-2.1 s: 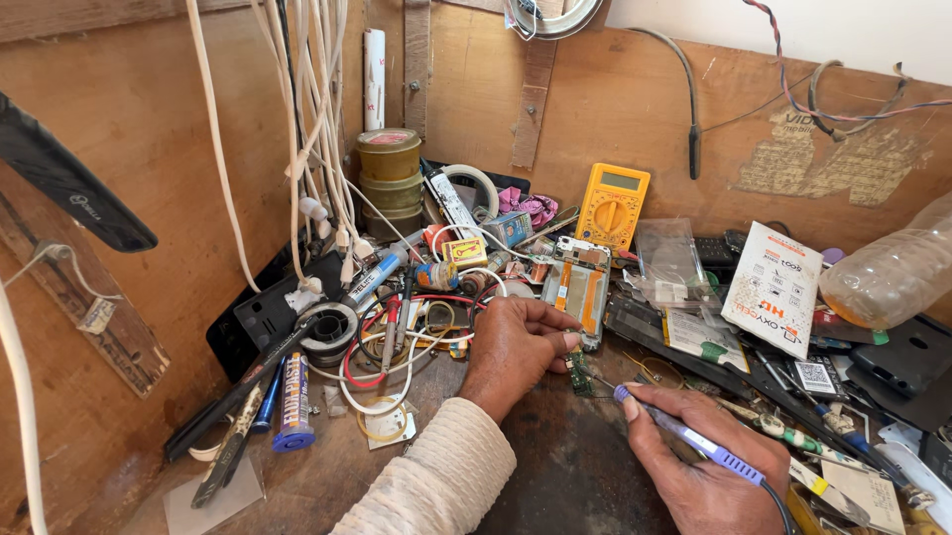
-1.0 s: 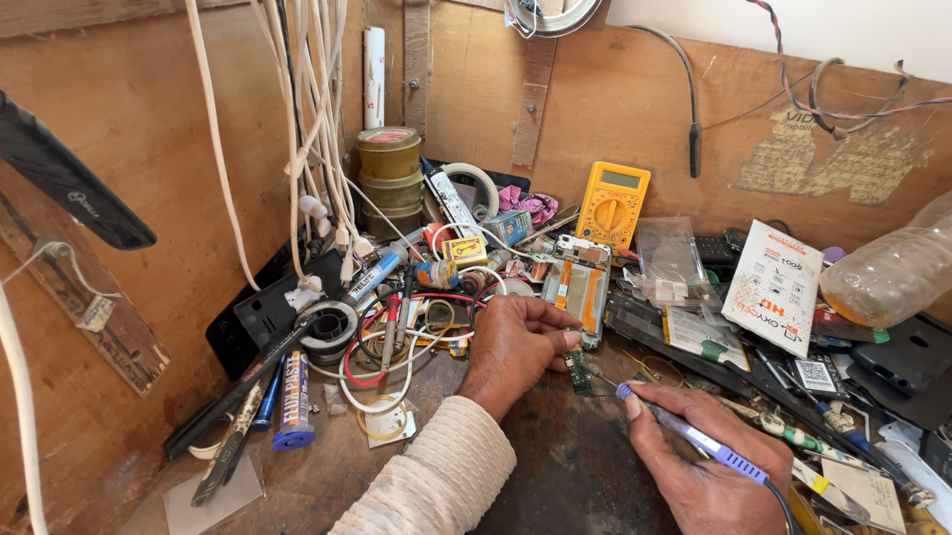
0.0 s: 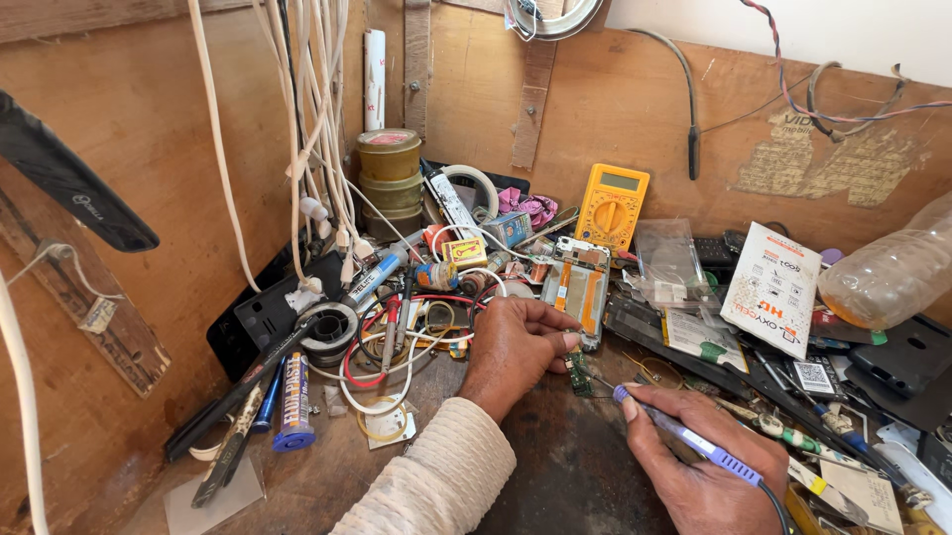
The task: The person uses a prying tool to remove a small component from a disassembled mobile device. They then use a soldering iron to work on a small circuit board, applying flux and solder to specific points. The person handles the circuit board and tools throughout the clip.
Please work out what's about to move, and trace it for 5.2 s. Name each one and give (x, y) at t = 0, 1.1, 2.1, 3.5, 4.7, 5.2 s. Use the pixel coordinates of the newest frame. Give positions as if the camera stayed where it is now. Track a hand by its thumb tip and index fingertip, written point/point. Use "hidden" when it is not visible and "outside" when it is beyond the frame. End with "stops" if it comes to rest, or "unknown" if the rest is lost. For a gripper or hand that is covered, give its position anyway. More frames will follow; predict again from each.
purple-handled soldering iron: (689, 437) (733, 424) (761, 411) (772, 416) outside hidden
small green circuit board: (579, 372) (577, 370) (592, 385) (596, 402) (570, 392) (599, 408)
left hand: (574, 341)/(575, 329) (575, 333)/(578, 325) (575, 398)/(555, 373) (560, 396)/(563, 380) (542, 392)/(534, 377) (565, 403)/(564, 384)
right hand: (629, 411)/(634, 384) (678, 388)/(690, 362) (710, 368)/(723, 349) (722, 374)/(732, 361) outside unknown

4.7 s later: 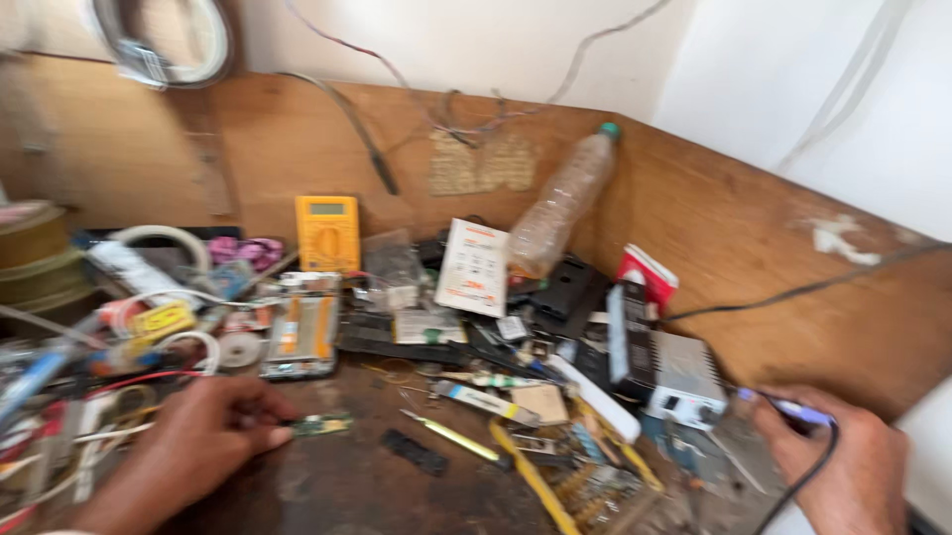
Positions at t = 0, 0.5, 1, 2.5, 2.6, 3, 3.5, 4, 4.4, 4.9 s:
small green circuit board: (318, 425) (342, 429) (338, 430) (324, 437) stops
small flux jar with blue and orange label: (123, 362) (123, 362) (123, 362) (123, 362) (123, 362) (158, 367) (208, 373) (206, 426) (220, 425) (247, 442)
small round jar lid: (138, 357) (138, 357) (138, 357) (138, 357) (138, 357) (179, 359) (233, 363) (230, 415) hidden hidden
blue-handled screwdriver: (527, 358) (527, 358) (527, 358) hidden hidden (453, 345) (425, 355) (276, 393) (267, 405) (281, 420)
left hand: (292, 437)/(282, 426) (311, 439)/(306, 421) (310, 432)/(300, 425) outside (29, 359)/(38, 342) (136, 334)/(137, 340) (238, 398)/(213, 347) (234, 443)/(222, 411) (241, 431)/(235, 403) (259, 459)/(258, 422)

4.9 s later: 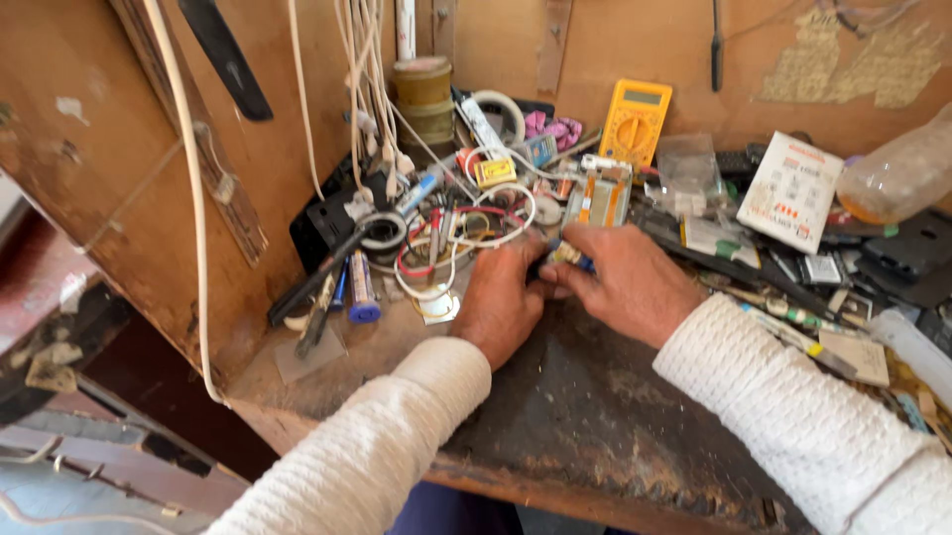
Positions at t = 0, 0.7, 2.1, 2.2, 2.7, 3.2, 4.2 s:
small flux jar with blue and orange label: (544, 265) (589, 255) (561, 246) (561, 244) (533, 265) stops
small round jar lid: hidden (605, 251) (580, 240) (577, 239) (563, 245) (548, 250) (757, 289)
blue-handled screwdriver: (573, 257) (640, 252) (619, 241) (618, 238) (582, 254) (571, 257) (777, 241)
left hand: (546, 282)/(552, 254) (502, 193)/(522, 211) (532, 209)/(549, 187) (545, 223)/(567, 202) (560, 285)/(550, 255) (551, 292)/(540, 264) (540, 286)/(538, 255)
right hand: (548, 270)/(572, 255) (600, 260)/(628, 237) (576, 236)/(579, 254) (578, 234)/(579, 257) (544, 252)/(580, 262) (542, 272)/(558, 238) (759, 247)/(766, 240)

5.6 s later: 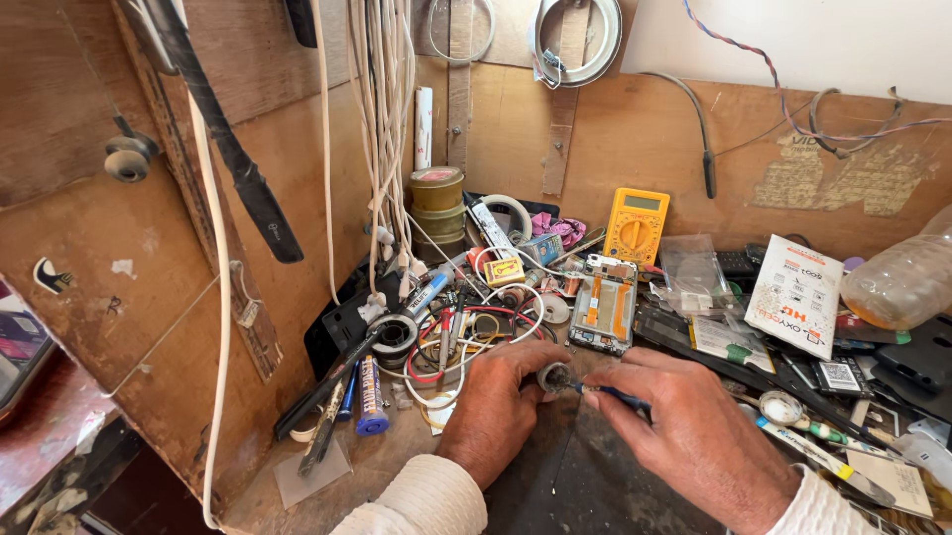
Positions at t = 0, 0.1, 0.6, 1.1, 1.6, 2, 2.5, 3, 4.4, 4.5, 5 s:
small flux jar with blue and orange label: (552, 379) (554, 381) (551, 375) (557, 383) (551, 373) (529, 355) stops
blue-handled screwdriver: (622, 397) (627, 395) (658, 388) (642, 397) (641, 401) (698, 406) (722, 410) (706, 409) stops
left hand: (542, 392)/(562, 356) (542, 394)/(565, 357) (545, 386)/(562, 354) (545, 392)/(567, 358) (550, 389)/(557, 356) (544, 374)/(528, 335) (602, 411)/(606, 368) (592, 406)/(593, 375) (571, 415)/(585, 385) stops
right hand: (595, 405)/(591, 381) (600, 402)/(597, 379) (665, 381)/(654, 391) (607, 393)/(610, 372) (638, 394)/(633, 402) (710, 398)/(705, 424) (705, 408)/(719, 405) (689, 402)/(706, 400) (677, 416)/(693, 401) (681, 416)/(695, 400) (679, 414)/(688, 396)

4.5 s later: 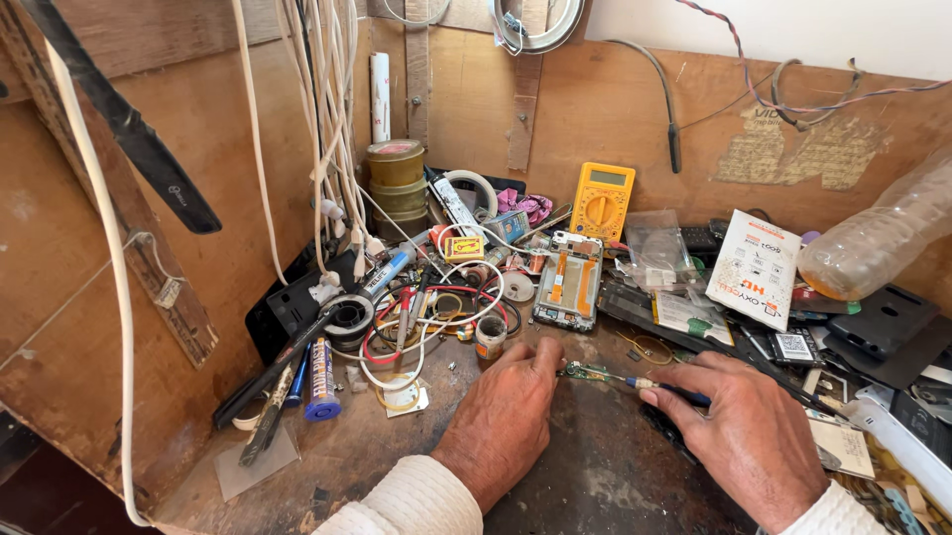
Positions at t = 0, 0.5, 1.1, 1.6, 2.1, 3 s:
small green circuit board: (586, 373) (586, 372) (587, 374) (586, 373) (579, 374) (567, 368)
blue-handled screwdriver: (663, 389) (660, 389) (652, 384) (653, 385) (696, 363) (701, 379)
right hand: (641, 394)/(656, 377) (640, 391)/(649, 373) (646, 375)/(663, 376) (652, 371)/(670, 373) (694, 360)/(721, 364) outside

